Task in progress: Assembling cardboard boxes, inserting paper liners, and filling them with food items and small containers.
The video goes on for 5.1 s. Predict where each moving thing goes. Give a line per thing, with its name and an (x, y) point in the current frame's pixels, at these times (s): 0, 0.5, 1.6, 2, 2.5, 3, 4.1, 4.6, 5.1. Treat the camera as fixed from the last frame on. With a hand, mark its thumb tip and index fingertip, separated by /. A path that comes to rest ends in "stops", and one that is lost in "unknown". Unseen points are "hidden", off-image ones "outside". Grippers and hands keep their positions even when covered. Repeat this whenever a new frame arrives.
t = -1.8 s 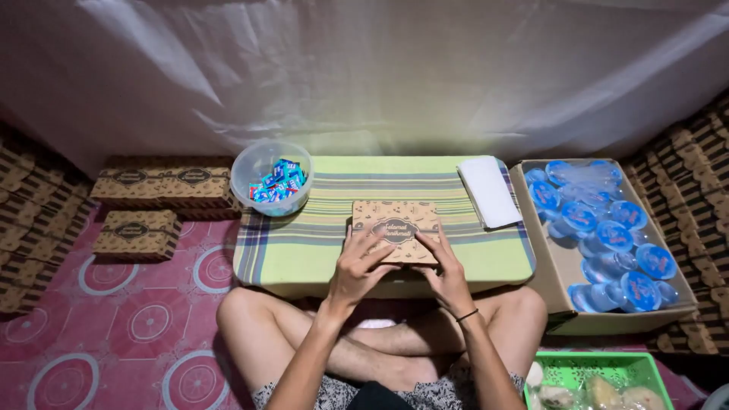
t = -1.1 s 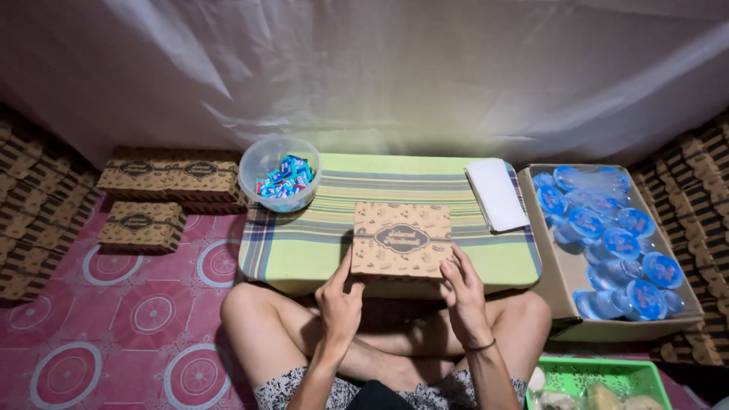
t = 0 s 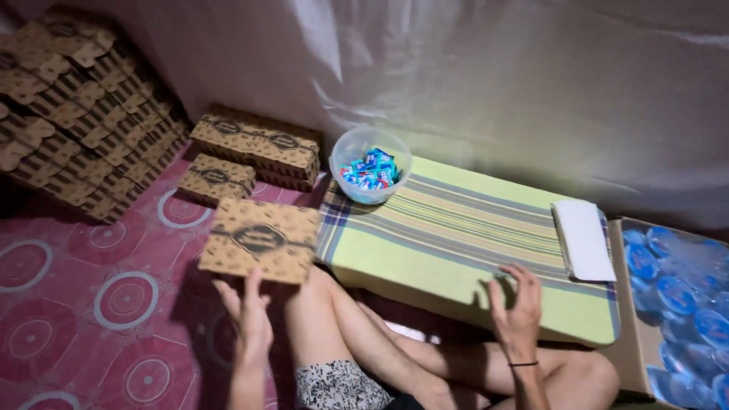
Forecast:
brown printed cardboard box: (260, 240) (264, 233) (268, 191) (268, 190) (288, 196) stops
left hand: (253, 275)/(219, 278) (261, 246)/(229, 250) (288, 218)/(256, 199) (283, 219)/(277, 207) (450, 272)/(453, 252) (466, 272)/(465, 239) unknown
right hand: (489, 284)/(503, 270) (486, 274)/(496, 261) (489, 274)/(498, 260) (489, 278)/(499, 263) (493, 281)/(506, 268) (516, 296)/(520, 273) outside outside outside

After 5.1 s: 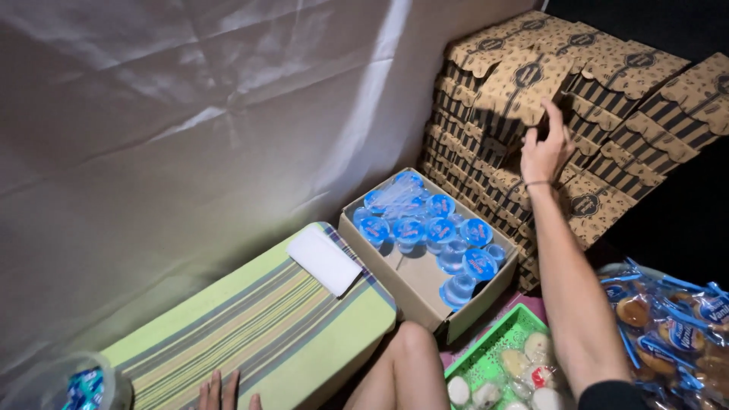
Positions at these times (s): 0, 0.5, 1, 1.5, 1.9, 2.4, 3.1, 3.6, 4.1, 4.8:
brown printed cardboard box: (523, 85) (340, 238) outside outside (228, 408) (217, 403) (218, 402) (230, 407) stops
left hand: (257, 395)/(234, 374) (256, 406)/(227, 380) outside outside outside outside outside outside outside (185, 409)/(181, 381)
right hand: (537, 128)/(543, 97) (393, 279)/(391, 252) (313, 383)/(279, 363) (300, 377)/(275, 357) (302, 402)/(276, 356) outside/(264, 382) outside/(275, 408) (325, 375)/(310, 353) (321, 401)/(299, 352) (288, 343)/(276, 316)

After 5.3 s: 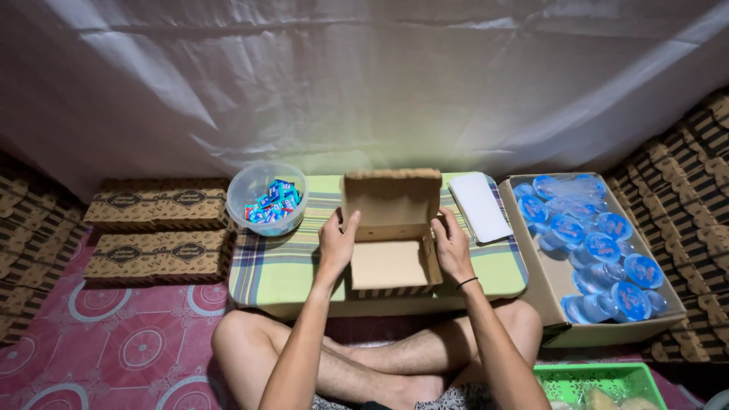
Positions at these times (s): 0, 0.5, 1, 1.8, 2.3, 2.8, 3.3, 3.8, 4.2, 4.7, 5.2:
left hand: (357, 215)/(355, 212) (360, 221)/(336, 204) (382, 230)/(382, 224) (378, 229)/(376, 241) (372, 228)/(370, 234) (360, 237)/(358, 225) (370, 300)/(353, 237) (365, 298)/(357, 244) stops
right hand: (435, 221)/(432, 208) (420, 209)/(419, 202) (405, 226)/(405, 218) (401, 232)/(400, 228) (423, 227)/(411, 228) (436, 233)/(432, 216) (440, 246)/(434, 237) (473, 233)/(483, 224) (475, 230)/(481, 229) (481, 231)/(485, 231) (479, 231)/(491, 231)

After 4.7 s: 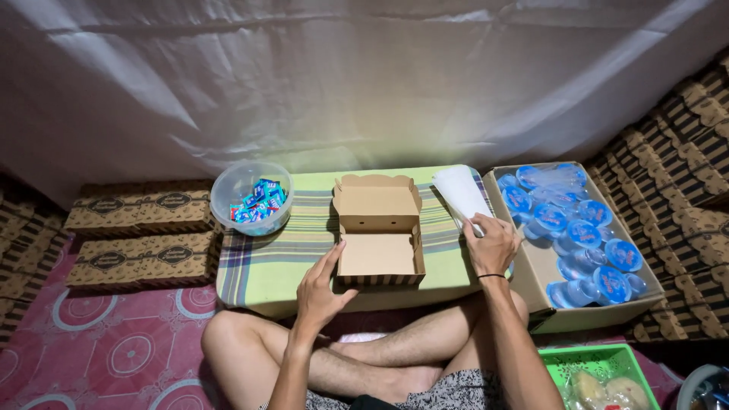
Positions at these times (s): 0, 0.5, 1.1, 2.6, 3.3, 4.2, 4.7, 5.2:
white paper liner: (462, 198) (465, 199) (470, 203) (368, 260) (375, 287) (389, 263) (379, 269) (370, 282)
left hand: (356, 292)/(345, 241) (356, 293)/(345, 242) (357, 293)/(346, 242) (373, 268)/(346, 245) (364, 267)/(338, 238) (364, 285)/(353, 267) (361, 267)/(337, 244) (311, 257)/(357, 253)
right hand: (467, 222)/(471, 222) (465, 222)/(476, 223) (477, 225)/(489, 213) (371, 315)/(392, 260) (405, 289)/(399, 268) (417, 279)/(413, 261) (417, 295)/(412, 271) (387, 329)/(375, 320)

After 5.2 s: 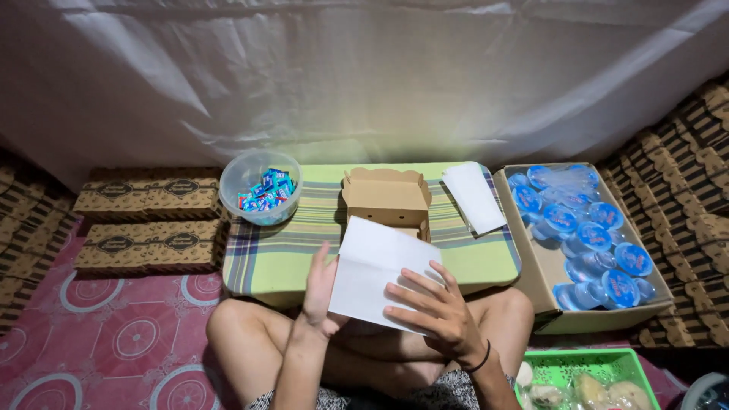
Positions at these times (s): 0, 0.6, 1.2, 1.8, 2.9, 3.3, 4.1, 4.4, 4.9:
white paper liner: (384, 274) (389, 264) (390, 233) (391, 232) (389, 242) (389, 241) (388, 246) stops
left hand: (324, 247)/(369, 245) (361, 261)/(365, 244) (367, 229)/(357, 213) (364, 234)/(364, 202) (365, 223)/(370, 215) (357, 213)/(365, 218) (366, 220)/(369, 225) (368, 227)/(366, 228) (376, 245)/(381, 225)
right hand: (397, 322)/(386, 313) (457, 271)/(445, 241) (422, 229)/(424, 218) (417, 236)/(423, 213) (420, 228)/(416, 211) (417, 225)/(414, 215) (411, 223)/(410, 225) (409, 224)/(409, 227) (408, 239)/(414, 230)

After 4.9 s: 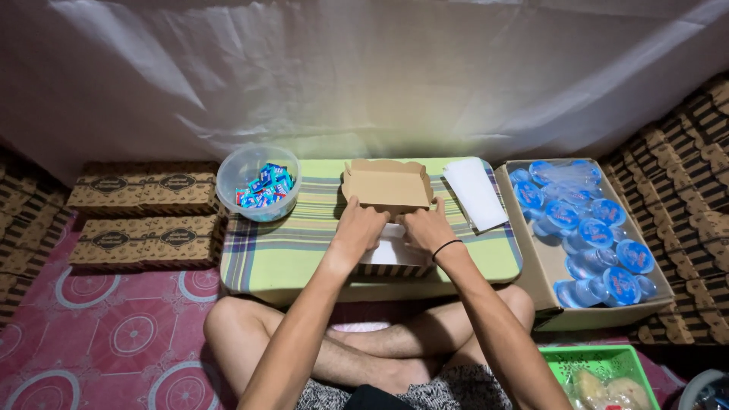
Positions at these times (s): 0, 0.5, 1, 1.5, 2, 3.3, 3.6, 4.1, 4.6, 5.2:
left hand: (374, 242)/(379, 222) (373, 242)/(378, 212) (371, 238)/(377, 213) (363, 218)/(374, 220) (356, 209)/(368, 215) (359, 230)/(363, 235) (358, 228)/(359, 230) (368, 256)/(361, 233) (357, 232)/(359, 232) (366, 253)/(370, 240)
right hand: (408, 236)/(413, 227) (413, 239)/(401, 210) (415, 242)/(399, 209) (415, 223)/(408, 213) (415, 222)/(411, 213) (410, 228)/(411, 234) (410, 227)/(412, 226) (408, 232)/(410, 236) (405, 241)/(406, 238) (406, 241)/(407, 240)

